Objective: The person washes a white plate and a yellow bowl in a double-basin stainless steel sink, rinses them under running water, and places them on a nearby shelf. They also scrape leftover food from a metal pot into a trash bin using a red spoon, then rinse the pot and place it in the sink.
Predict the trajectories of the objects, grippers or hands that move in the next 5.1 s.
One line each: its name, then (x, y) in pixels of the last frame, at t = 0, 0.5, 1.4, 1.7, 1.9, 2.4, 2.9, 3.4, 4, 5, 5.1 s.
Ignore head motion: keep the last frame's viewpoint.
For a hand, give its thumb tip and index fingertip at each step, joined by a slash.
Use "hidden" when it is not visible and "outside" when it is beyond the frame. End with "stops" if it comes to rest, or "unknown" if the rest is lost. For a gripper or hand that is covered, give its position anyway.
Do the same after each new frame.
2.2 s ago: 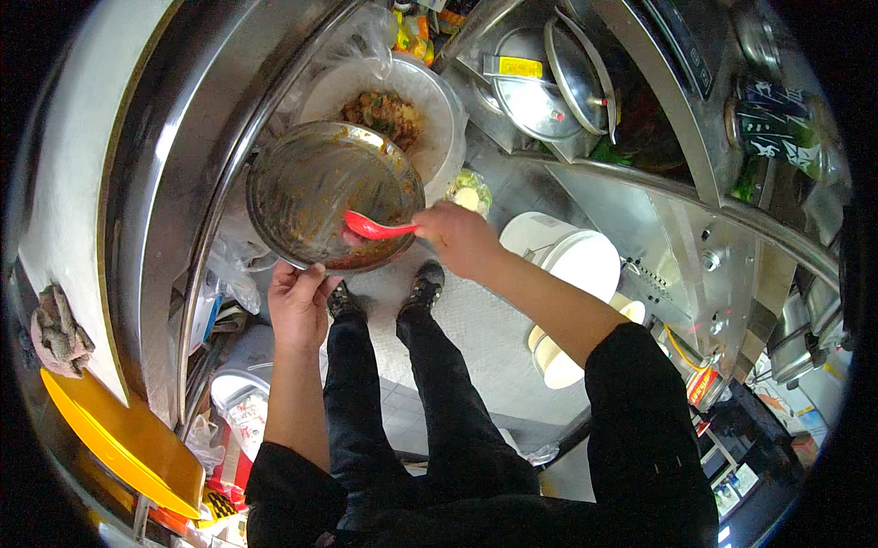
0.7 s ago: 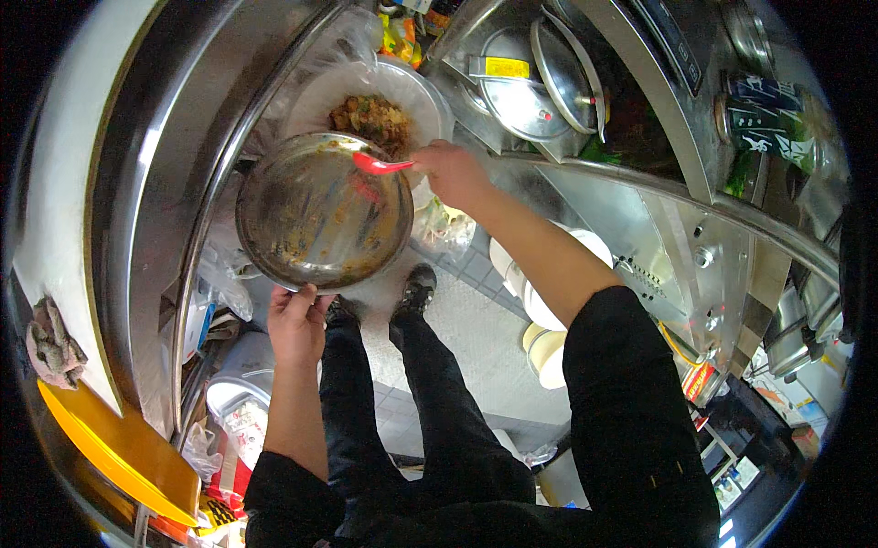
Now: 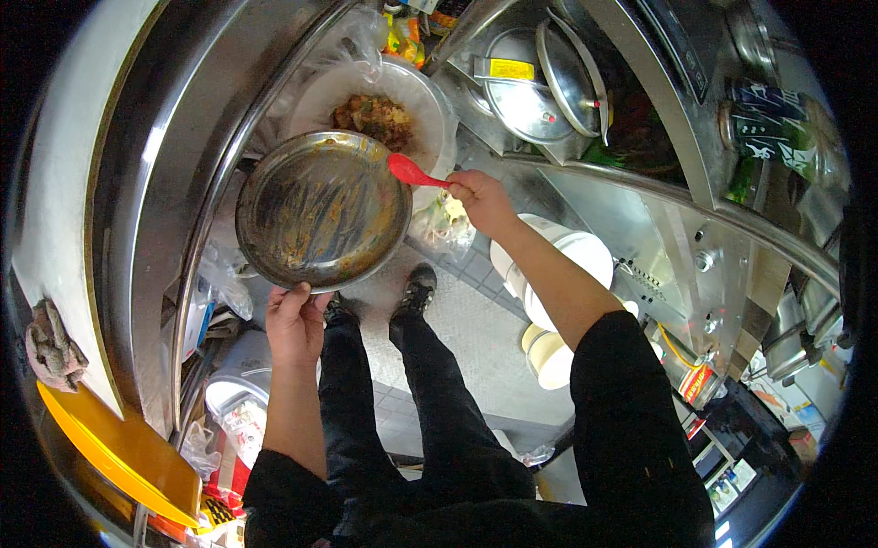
round dirty metal plate: (324, 211) (331, 216) (333, 385) (73, 443) (65, 411) (100, 321) (120, 284) (100, 321) stops
red and white spoon: (417, 175) (421, 142) (718, 365) outside hidden (126, 516) (70, 442) (67, 320) (107, 323) (114, 325) (114, 325)
yellow two-handled bowl: (121, 452) (121, 452) (121, 452) (121, 452) (121, 452) (121, 452) (121, 452) (121, 452) (152, 416) (209, 499) (274, 523)
left hand: (304, 286)/(300, 265) (308, 294)/(304, 274) outside unknown
right hand: (451, 183)/(449, 179) (443, 166)/(445, 160) (720, 516)/(724, 503) unknown

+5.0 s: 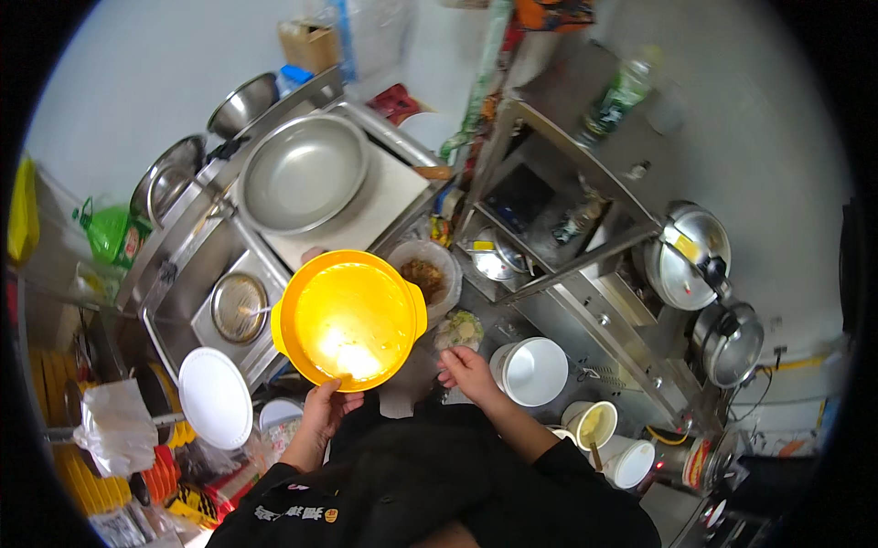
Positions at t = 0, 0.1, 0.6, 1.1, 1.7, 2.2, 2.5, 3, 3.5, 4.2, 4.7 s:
yellow two-handled bowl: (348, 319) (379, 313) (435, 285) (432, 247) (517, 107) (562, 99) (577, 98) stops
green-labelled drink bottle: (620, 96) (620, 96) (620, 96) (620, 96) (645, 87) (679, 130) (681, 138) stops
round white bucket lid: (215, 397) (215, 397) (215, 397) (215, 397) (215, 397) (215, 397) (215, 397) (215, 397) (222, 398) (254, 335) (460, 322)
left hand: (334, 380)/(345, 376) (354, 369)/(366, 368) (377, 334)/(388, 337) (357, 299)/(373, 305) (441, 110)/(450, 151) (519, 90)/(520, 116) (541, 86)/(534, 118) (363, 327)/(367, 338) (238, 441)/(252, 438) (243, 402)/(251, 385) (377, 382)/(380, 390)
right hand: (441, 353)/(437, 357) (461, 349)/(456, 348) (532, 343)/(507, 342) (580, 258)/(588, 242) (633, 83)/(662, 85) (669, 127)/(694, 126) (691, 159)/(710, 163) (494, 308)/(492, 309) (301, 361)/(303, 354) (333, 355)/(332, 352) (473, 357)/(471, 347)

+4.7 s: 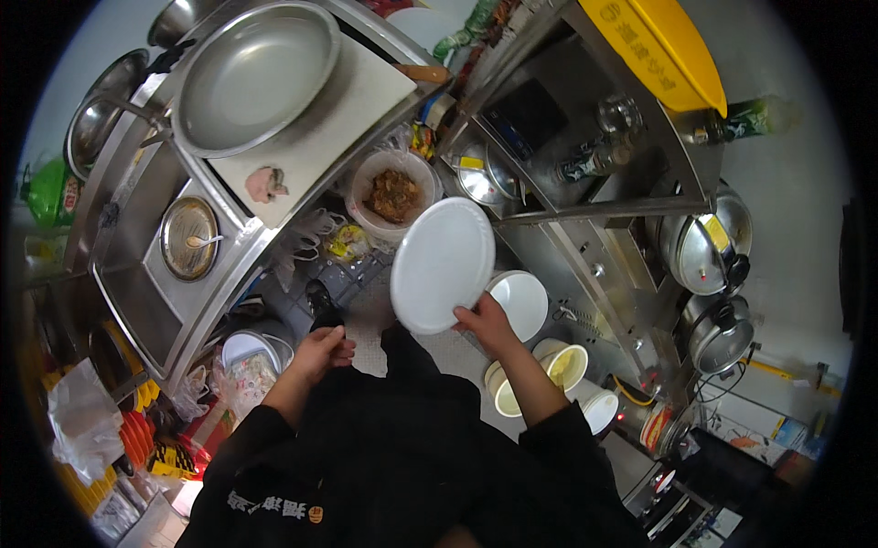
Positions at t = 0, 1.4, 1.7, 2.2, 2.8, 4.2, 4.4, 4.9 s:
round white bucket lid: (443, 264) (392, 190) (394, 190) (396, 188) (391, 201) stops
left hand: (340, 328)/(345, 334) (268, 387)/(270, 393) (269, 380)/(271, 385) (275, 384)/(277, 387) (282, 407)/(282, 414) (197, 178)/(213, 193) (200, 122)/(216, 138) (209, 145)/(216, 135)
right hand: (455, 308)/(453, 293) (395, 235)/(394, 228) (397, 234)/(396, 224) (394, 191)/(392, 184) (409, 145)/(413, 138) (358, 131)/(364, 136) (317, 83)/(327, 96) (327, 117)/(331, 113)

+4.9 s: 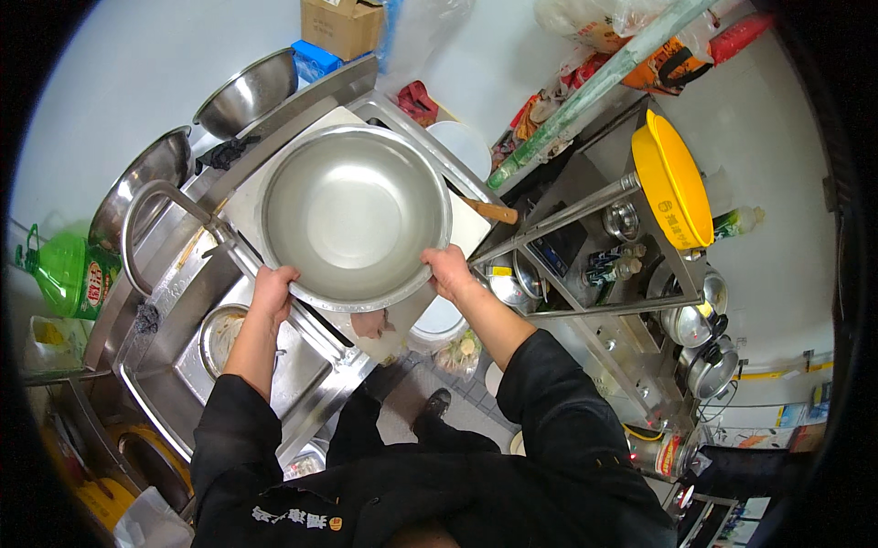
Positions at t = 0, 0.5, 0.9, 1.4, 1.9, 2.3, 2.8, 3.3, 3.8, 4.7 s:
large steel basin: (354, 216) (444, 286) (512, 358) (481, 362) (453, 325) (445, 303) (451, 308) stops
white cutting board: (364, 253) (364, 253) (364, 253) (364, 253) (364, 253) (364, 253) (364, 253) (364, 253) (364, 232) (455, 371)
pink and grey rag: (370, 323) (370, 323) (370, 323) (370, 323) (370, 323) (370, 323) (370, 323) (370, 323) (362, 325) (378, 490)
left hand: (297, 270)/(300, 259) (365, 344)/(365, 325) (450, 407)/(449, 389) (428, 399)/(428, 388) (405, 358)/(404, 352) (401, 334)/(397, 328) (407, 353)/(402, 355) (374, 384)/(373, 380) (340, 330)/(346, 322) (345, 485)/(351, 466)
right hand: (422, 255)/(418, 247) (505, 335)/(498, 325) (548, 400)/(545, 387) (507, 403)/(504, 396) (477, 360)/(475, 354) (471, 337)/(469, 332) (481, 336)/(479, 338) (473, 278)/(467, 284) (444, 269)/(436, 262) (569, 462)/(558, 443)

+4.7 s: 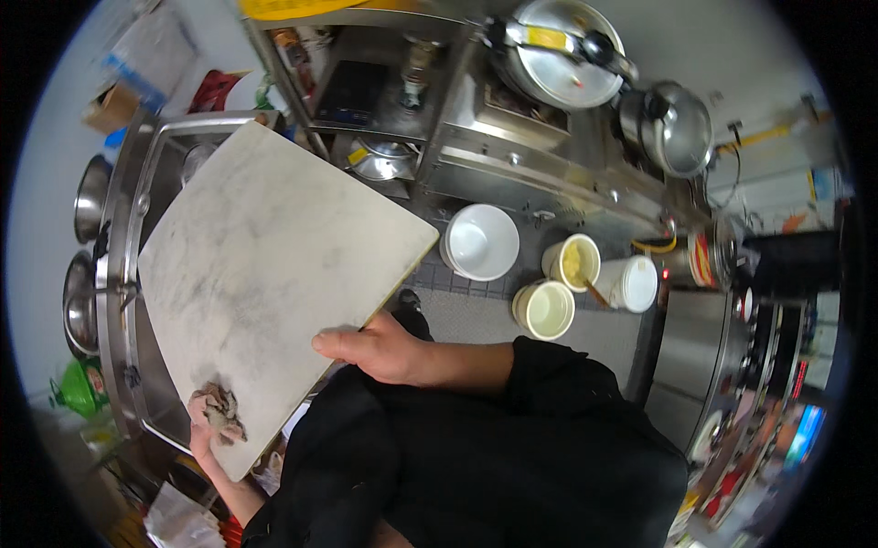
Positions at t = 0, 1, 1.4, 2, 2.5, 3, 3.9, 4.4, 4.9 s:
white cutting board: (268, 281) (484, 264) (495, 228) (471, 212) (468, 213) (453, 195) stops
pink and grey rag: (219, 412) (437, 265) (428, 225) (413, 246) (406, 253) (406, 252) (240, 407) (239, 448) (223, 454)
left hand: (206, 415)/(216, 399) (415, 273)/(422, 268) (405, 242)/(410, 236) (394, 274)/(398, 265) (393, 282)/(394, 273) (398, 273)/(395, 269) (248, 411)/(248, 413) (248, 453)/(247, 452) (233, 465)/(232, 461)
right hand: (321, 341)/(304, 319) (520, 293)/(512, 279) (531, 237)/(526, 231) (499, 197)/(494, 197) (494, 197)/(491, 198) (487, 213)/(484, 213) (346, 283)/(349, 285) (217, 263)/(224, 267) (206, 220)/(210, 222)

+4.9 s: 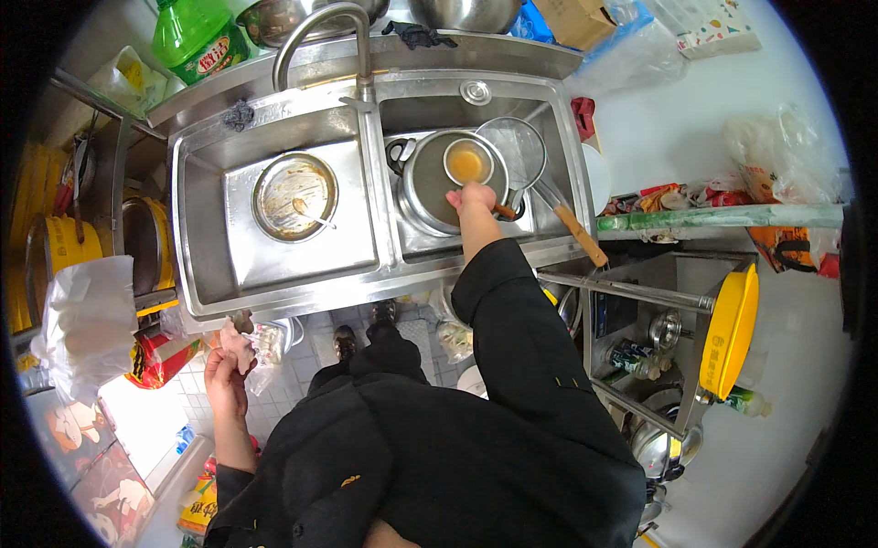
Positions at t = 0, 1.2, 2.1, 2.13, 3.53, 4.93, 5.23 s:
pink and grey rag: (237, 344) (229, 346) (229, 358) (229, 357) (230, 358) (239, 357) (238, 363)
small steel bowl: (468, 162) (382, 182) (469, 177) (477, 180) (336, 167) (444, 170) (368, 181)
left hand: (230, 355)/(231, 350) (224, 359)/(226, 355) (228, 369)/(229, 364) (227, 368)/(228, 364) (230, 368)/(229, 367) (237, 369)/(237, 368) (236, 375)/(237, 374)
right hand: (470, 182)/(466, 184) (406, 195)/(409, 197) (484, 195)/(491, 195) (489, 195)/(496, 195) (355, 173)/(360, 170) (461, 191)/(461, 192) (391, 191)/(399, 190)

